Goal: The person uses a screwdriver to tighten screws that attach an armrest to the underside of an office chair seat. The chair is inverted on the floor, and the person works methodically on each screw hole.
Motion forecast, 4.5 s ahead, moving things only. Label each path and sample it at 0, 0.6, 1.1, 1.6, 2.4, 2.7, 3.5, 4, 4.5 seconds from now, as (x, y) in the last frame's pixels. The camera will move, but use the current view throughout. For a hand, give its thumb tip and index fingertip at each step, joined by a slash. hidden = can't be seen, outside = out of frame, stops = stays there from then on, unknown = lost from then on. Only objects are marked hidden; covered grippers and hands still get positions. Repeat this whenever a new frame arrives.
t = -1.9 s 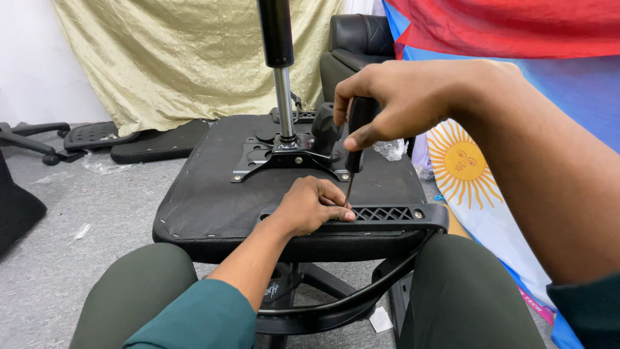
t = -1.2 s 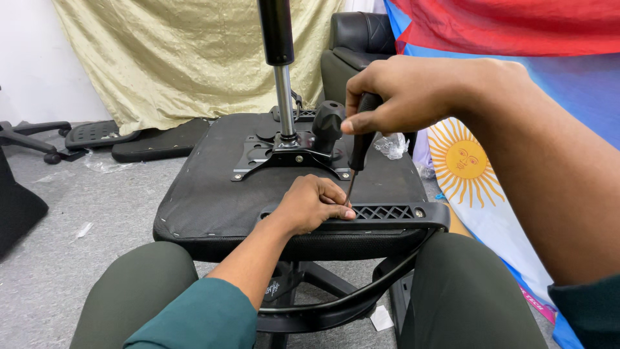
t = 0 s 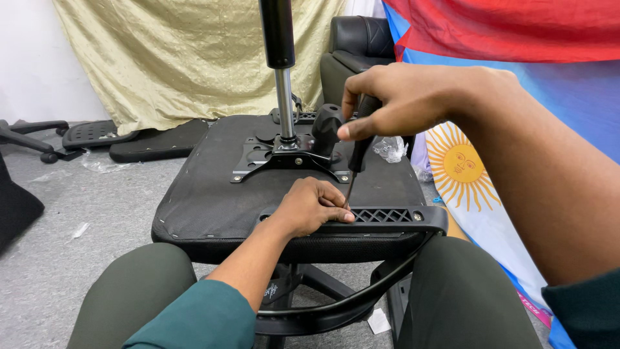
black-handled screwdriver: (359, 152) (363, 152) (362, 153) (362, 156) (360, 155) (359, 157) (346, 152) (354, 154) (356, 156)
right hand: (349, 138)/(354, 118) (352, 138)/(356, 116) (368, 150)/(352, 135) (363, 146)/(364, 139) (360, 155)/(348, 138) (378, 149)/(348, 138) (339, 136)/(328, 101) (343, 116)/(348, 89) (364, 108)/(349, 98)

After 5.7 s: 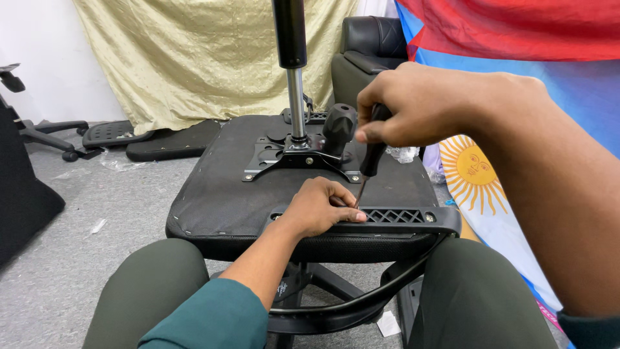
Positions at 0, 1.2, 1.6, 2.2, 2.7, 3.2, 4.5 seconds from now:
black-handled screwdriver: (372, 156) (372, 149) (371, 150) (365, 151) (361, 148) (360, 152) (366, 152)
left hand: (362, 220)/(352, 210) (362, 218)/(352, 210) (361, 219)/(356, 210) (357, 219)/(354, 210) (351, 209)/(355, 209) (354, 216)/(358, 210) (356, 218)/(357, 209)
right hand: (361, 141)/(375, 130) (362, 131)/(370, 116) (357, 133)/(377, 120) (365, 140)/(357, 126) (347, 135)/(353, 108) (358, 132)/(356, 113) (354, 129)/(362, 114)

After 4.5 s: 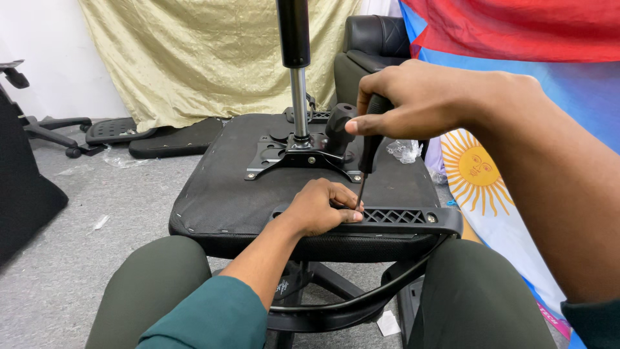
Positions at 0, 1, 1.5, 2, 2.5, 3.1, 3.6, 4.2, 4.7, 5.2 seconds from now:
right hand: (359, 130)/(366, 115) (373, 144)/(378, 134) (359, 154)/(357, 125) (374, 151)/(366, 137) (369, 143)/(378, 131) (364, 144)/(372, 123) (378, 155)/(357, 141) (375, 157)/(355, 147) (379, 141)/(378, 127) (384, 158)/(362, 143)

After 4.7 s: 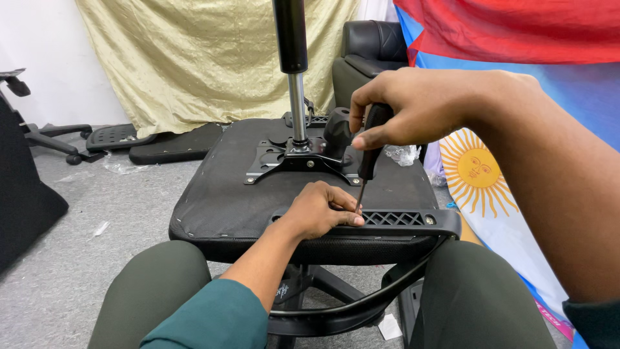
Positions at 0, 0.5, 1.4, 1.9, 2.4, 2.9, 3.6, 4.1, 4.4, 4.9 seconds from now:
right hand: (376, 144)/(375, 131) (381, 161)/(359, 146) (377, 157)/(362, 143) (367, 145)/(378, 131) (367, 155)/(358, 142) (371, 147)/(376, 133) (374, 151)/(373, 140) (372, 157)/(369, 135) (369, 159)/(369, 136) (374, 163)/(361, 146)

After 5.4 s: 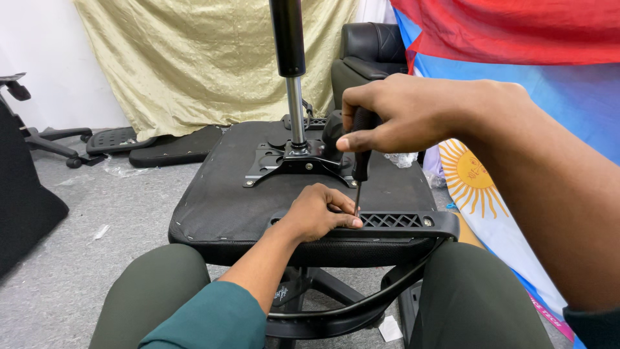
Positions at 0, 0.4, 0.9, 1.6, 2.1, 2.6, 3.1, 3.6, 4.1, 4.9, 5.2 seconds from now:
right hand: (354, 146)/(362, 129) (368, 159)/(358, 141) (356, 152)/(358, 131) (360, 158)/(359, 143) (351, 155)/(354, 131) (379, 156)/(355, 143) (365, 148)/(366, 140) (358, 155)/(357, 130) (371, 157)/(353, 147) (362, 147)/(362, 134) (355, 152)/(352, 134)

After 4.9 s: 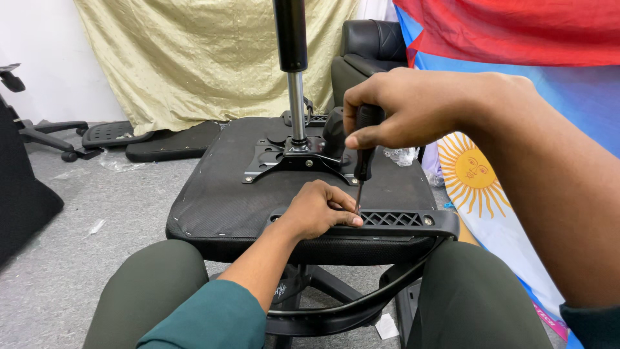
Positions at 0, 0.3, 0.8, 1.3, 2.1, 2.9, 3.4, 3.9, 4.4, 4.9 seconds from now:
right hand: (365, 146)/(366, 132) (358, 151)/(356, 132) (347, 144)/(323, 123) (355, 125)/(347, 105) (374, 126)/(357, 103) (359, 131)/(338, 100) (365, 125)/(346, 99) (361, 125)/(351, 104) (365, 127)/(347, 108) (368, 120)/(348, 93)

